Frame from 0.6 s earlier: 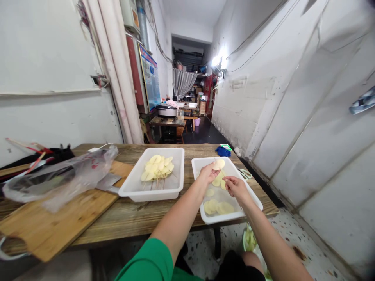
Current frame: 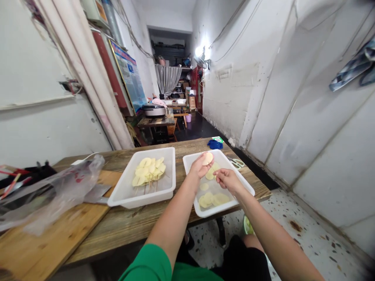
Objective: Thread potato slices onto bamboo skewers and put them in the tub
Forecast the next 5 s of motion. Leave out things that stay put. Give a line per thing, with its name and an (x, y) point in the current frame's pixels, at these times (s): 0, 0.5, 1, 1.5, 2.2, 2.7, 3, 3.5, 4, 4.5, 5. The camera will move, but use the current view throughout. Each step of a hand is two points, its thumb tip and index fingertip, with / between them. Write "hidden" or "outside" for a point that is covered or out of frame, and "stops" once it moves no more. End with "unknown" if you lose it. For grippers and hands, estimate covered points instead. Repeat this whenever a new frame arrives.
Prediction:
bamboo skewer: (213, 169) (217, 170) (224, 164) (231, 158) (222, 164) (210, 167) (210, 166) (211, 166) (214, 166) (211, 165) (209, 166)
round potato slice: (207, 158) (212, 160) (223, 159) (231, 160) (222, 162) (213, 170) (213, 169) (213, 170) (215, 168) (214, 167) (211, 168)
round potato slice: hidden hidden hidden hidden (208, 162) (201, 155) (200, 153) (201, 154) (207, 155) (205, 155) (202, 155)
left hand: (206, 154)/(207, 153) (213, 156)/(213, 155) (215, 157)/(217, 158) (224, 196)/(223, 191) (210, 160)/(205, 159) (201, 157)/(197, 157) (200, 155)/(196, 154) (199, 155)/(198, 155) (206, 156)/(204, 156) (202, 155)/(201, 156) (199, 154)/(198, 156)
right hand: (215, 174)/(214, 175) (216, 173)/(217, 175) (222, 166)/(223, 169) (228, 165)/(230, 167) (223, 168)/(224, 170) (217, 176)/(217, 178) (217, 177)/(218, 178) (218, 177)/(218, 179) (219, 175)/(219, 177) (217, 174)/(218, 178) (216, 175)/(215, 178)

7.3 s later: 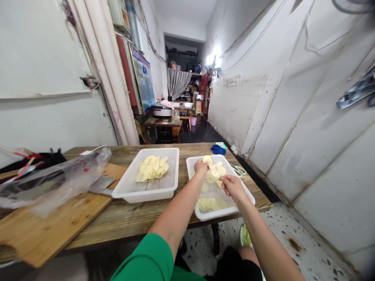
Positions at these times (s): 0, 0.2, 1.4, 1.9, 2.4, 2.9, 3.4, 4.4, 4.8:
bamboo skewer: (216, 169) (213, 172) (215, 173) (217, 172) (215, 173) (215, 174) (217, 173) (219, 163) (210, 162)
round potato slice: (219, 172) (216, 177) (217, 177) (218, 175) (217, 176) (217, 176) (218, 176) (220, 165) (210, 162)
round potato slice: (216, 165) (213, 170) (214, 170) (215, 168) (214, 169) (213, 170) (214, 170) (218, 160) (208, 157)
round potato slice: (207, 160) (205, 159) (208, 158) (211, 161) (209, 163) (208, 164) (210, 165) (216, 156) (205, 153)
left hand: (209, 162)/(207, 159) (204, 159)/(203, 157) (205, 157)/(206, 157) (208, 158)/(208, 160) (209, 161)/(207, 162) (206, 163)/(204, 162) (208, 164)/(207, 162) (220, 161)/(226, 163) (209, 155)/(214, 155)
right hand: (221, 179)/(221, 181) (219, 184)/(219, 187) (220, 184)/(220, 187) (220, 182)/(221, 187) (220, 183)/(219, 187) (220, 183)/(219, 186) (220, 183)/(219, 187) (220, 172)/(217, 176) (216, 175)/(213, 179)

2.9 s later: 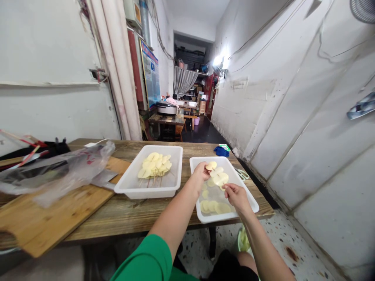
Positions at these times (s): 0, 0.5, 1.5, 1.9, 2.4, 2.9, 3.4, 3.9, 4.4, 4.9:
bamboo skewer: (219, 176) (220, 176) (223, 165) (214, 163) (220, 164) (217, 166) (221, 163) stops
round potato slice: (221, 179) (222, 179) (224, 167) (214, 163) (221, 168) (217, 170) (221, 168) stops
round potato slice: (217, 172) (218, 172) (223, 162) (212, 158) (220, 160) (216, 162) (220, 160) (214, 157) stops
round potato slice: (211, 165) (213, 166) (221, 158) (210, 154) (218, 152) (214, 155) (219, 152) (211, 151) (212, 151) (214, 152)
left hand: (209, 164)/(208, 162) (212, 166)/(210, 164) (224, 164)/(230, 166) (214, 156)/(219, 156) (221, 160)/(228, 163) (215, 159)/(220, 158) (217, 160)/(224, 160) (219, 162)/(224, 161) (220, 164)/(225, 165) (222, 165)/(228, 168)
right hand: (224, 186)/(222, 189) (224, 186)/(222, 190) (224, 174)/(221, 179) (220, 177)/(216, 181) (223, 177)/(219, 183) (220, 179)/(216, 183) (223, 176)/(219, 182) (222, 178)/(217, 182) (223, 178)/(218, 181) (225, 178)/(220, 182)

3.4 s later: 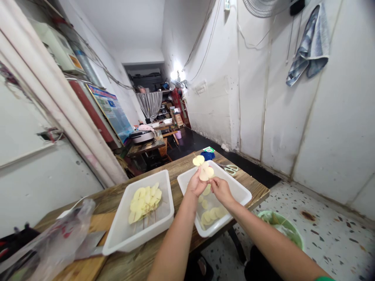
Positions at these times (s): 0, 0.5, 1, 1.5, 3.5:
left hand: (201, 167)/(207, 164) (203, 168)/(207, 166) (204, 170)/(209, 168) (207, 170)/(213, 170) (201, 165)/(209, 166)
right hand: (210, 181)/(210, 188) (211, 182)/(209, 188) (212, 182)/(209, 187) (213, 181)/(212, 187) (219, 183)/(216, 188)

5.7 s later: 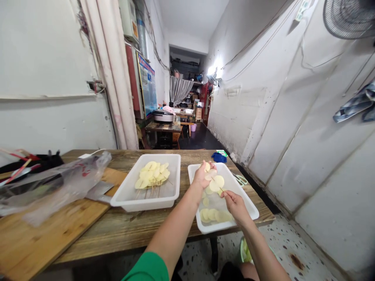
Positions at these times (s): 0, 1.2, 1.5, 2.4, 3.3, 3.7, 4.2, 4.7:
round potato slice: hidden (212, 175) (212, 174) (216, 172) (212, 174) (215, 174) (220, 172) (219, 172)
round potato slice: (207, 166) (207, 165) (207, 167) (211, 163) (205, 166) (206, 163) (213, 161) (212, 162)
left hand: (206, 160)/(210, 162) (206, 159)/(211, 161) (207, 159)/(211, 162) (214, 163)/(217, 164) (211, 161)/(212, 166) (209, 160)/(216, 164) (220, 170)/(221, 167) (220, 170)/(222, 170)

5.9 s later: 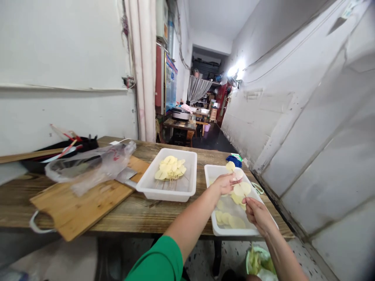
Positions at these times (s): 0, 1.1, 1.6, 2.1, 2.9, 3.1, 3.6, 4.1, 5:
bamboo skewer: (239, 186) (247, 172) (178, 163) (166, 171) stops
round potato slice: (242, 190) (249, 177) (179, 168) (166, 170) stops
round potato slice: (237, 175) (247, 164) (175, 163) (172, 166) stops
round potato slice: (230, 167) (246, 154) (169, 159) (177, 163) stops
round potato slice: hidden hidden hidden hidden (233, 222) (235, 221) (238, 189) (239, 180) (231, 171)
bamboo skewer: hidden hidden hidden hidden hidden hidden (260, 190) (245, 200) (243, 191)
left hand: (237, 174)/(240, 175) (243, 190)/(243, 185) unknown
right hand: (246, 197)/(245, 203) (250, 188)/(249, 189) (188, 168)/(186, 172) (249, 172)/(245, 176) (255, 202)/(255, 205) (256, 199)/(256, 203) (265, 192)/(266, 197) (253, 213)/(249, 214) (252, 213)/(247, 205)

